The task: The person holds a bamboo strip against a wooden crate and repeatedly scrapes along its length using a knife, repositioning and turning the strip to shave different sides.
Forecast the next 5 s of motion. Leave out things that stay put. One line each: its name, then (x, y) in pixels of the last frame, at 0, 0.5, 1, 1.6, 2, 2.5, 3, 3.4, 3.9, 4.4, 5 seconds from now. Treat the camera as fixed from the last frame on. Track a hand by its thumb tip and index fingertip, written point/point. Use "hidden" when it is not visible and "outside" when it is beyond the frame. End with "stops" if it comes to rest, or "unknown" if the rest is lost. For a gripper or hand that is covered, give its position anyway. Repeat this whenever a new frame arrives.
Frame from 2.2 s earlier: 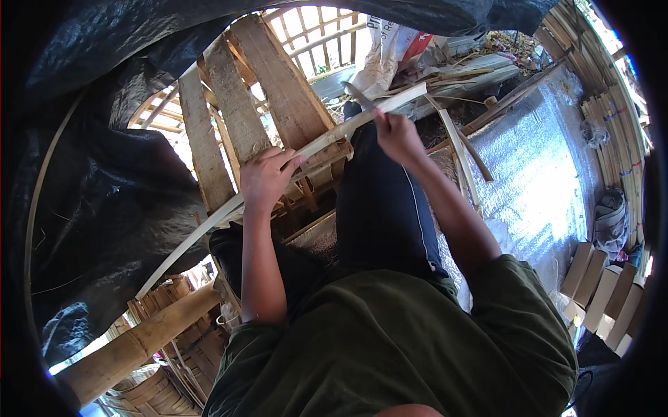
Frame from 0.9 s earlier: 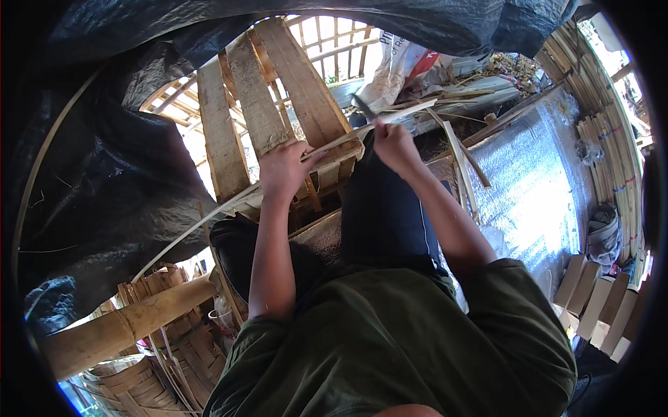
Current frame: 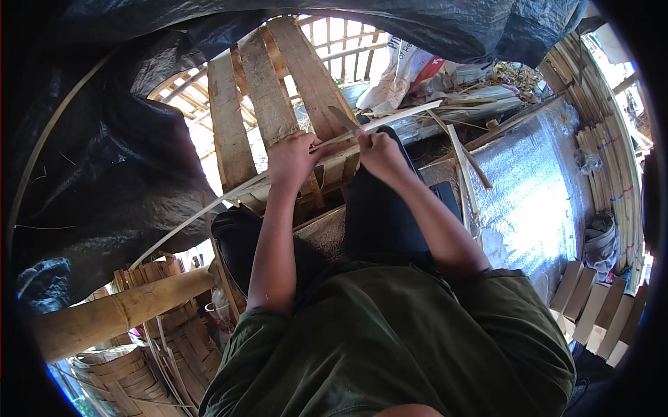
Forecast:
long pale bamboo strip: (317, 147) (317, 147) (315, 148) (317, 147) (313, 148) (303, 149) (288, 144) (299, 139) stops
knife with pink handle: (352, 126) (344, 128) (338, 130) (351, 120) (331, 135) (376, 102) (407, 71) (392, 91) (370, 97) (366, 100) (361, 105)
left hand: (336, 148)/(316, 147) (336, 148)/(316, 147) (336, 149)/(315, 147) (338, 149)/(316, 147) (335, 148)/(314, 147) (312, 152)/(303, 148) (284, 149)/(276, 148) (296, 143)/(288, 143) stops
right hand: (367, 128)/(370, 146) (358, 130)/(363, 149) (350, 128)/(354, 145) (353, 128)/(357, 148) (343, 136)/(350, 149) (369, 119)/(375, 130) (399, 83)/(402, 93) (387, 94)/(391, 113) (381, 96)/(383, 117) (367, 102)/(373, 119) (362, 109)/(370, 129)

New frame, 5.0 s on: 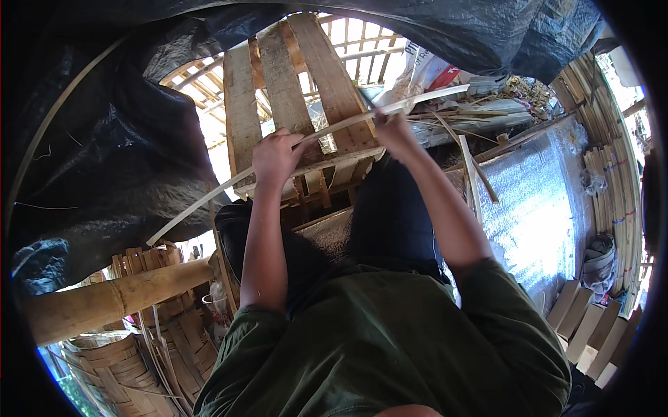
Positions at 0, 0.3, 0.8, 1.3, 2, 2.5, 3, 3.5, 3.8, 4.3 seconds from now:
long pale bamboo strip: (305, 141) (306, 137) (304, 141) (337, 128) stops
knife with pink handle: (374, 108) (374, 103) (378, 105) (417, 97) (396, 104) (403, 101) (400, 99) (400, 98) (395, 98) (401, 97)
left hand: (312, 142)/(301, 141) (310, 139)/(298, 140) (315, 139)/(301, 142) (345, 126)/(336, 130) stops
right hand: (375, 113)/(381, 134) (374, 107)/(381, 124) (388, 104)/(394, 121) (424, 100)/(424, 113) (404, 103)/(403, 118) (406, 97)/(410, 114) (395, 103)/(399, 116) stops

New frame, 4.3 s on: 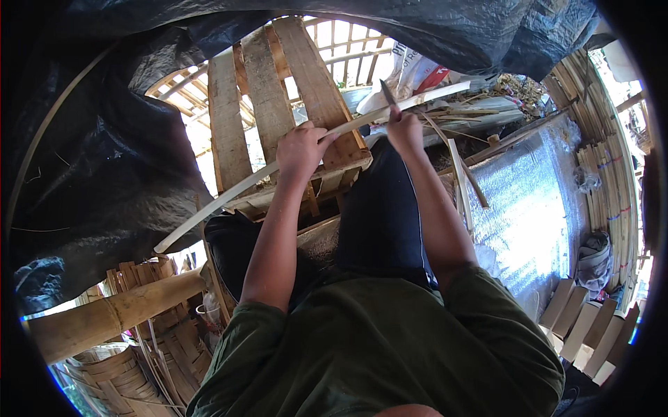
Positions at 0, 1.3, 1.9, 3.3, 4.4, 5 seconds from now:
knife with pink handle: (391, 102) (382, 107) (395, 99) (408, 93) (392, 104) (385, 106)
right hand: (386, 108)/(390, 124) (387, 106)/(389, 120) (400, 104)/(400, 118) (401, 101)/(401, 112) (396, 108)/(397, 117) (403, 108)/(401, 128)

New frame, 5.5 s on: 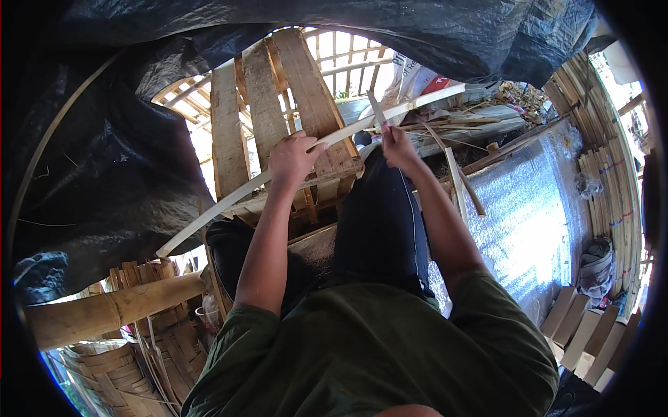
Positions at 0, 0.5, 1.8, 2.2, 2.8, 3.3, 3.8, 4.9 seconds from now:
knife with pink handle: (380, 116) (373, 115) (424, 105) (376, 116) (404, 106) (409, 105) (394, 109) (384, 118)
right hand: (390, 123)/(389, 138) (390, 121)/(389, 134) (419, 111)/(407, 124) (380, 127)/(377, 141) (402, 109)/(398, 125) (399, 107)/(395, 120) (394, 113)/(393, 132) (387, 125)/(391, 130)

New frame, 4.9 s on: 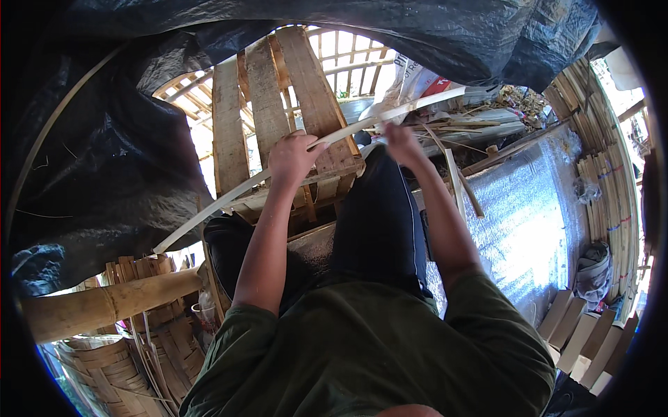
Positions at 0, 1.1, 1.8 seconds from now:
knife with pink handle: (380, 119) (368, 119) (365, 119)
right hand: (383, 125)/(387, 130) (374, 127)/(378, 145) (382, 121)/(384, 129)

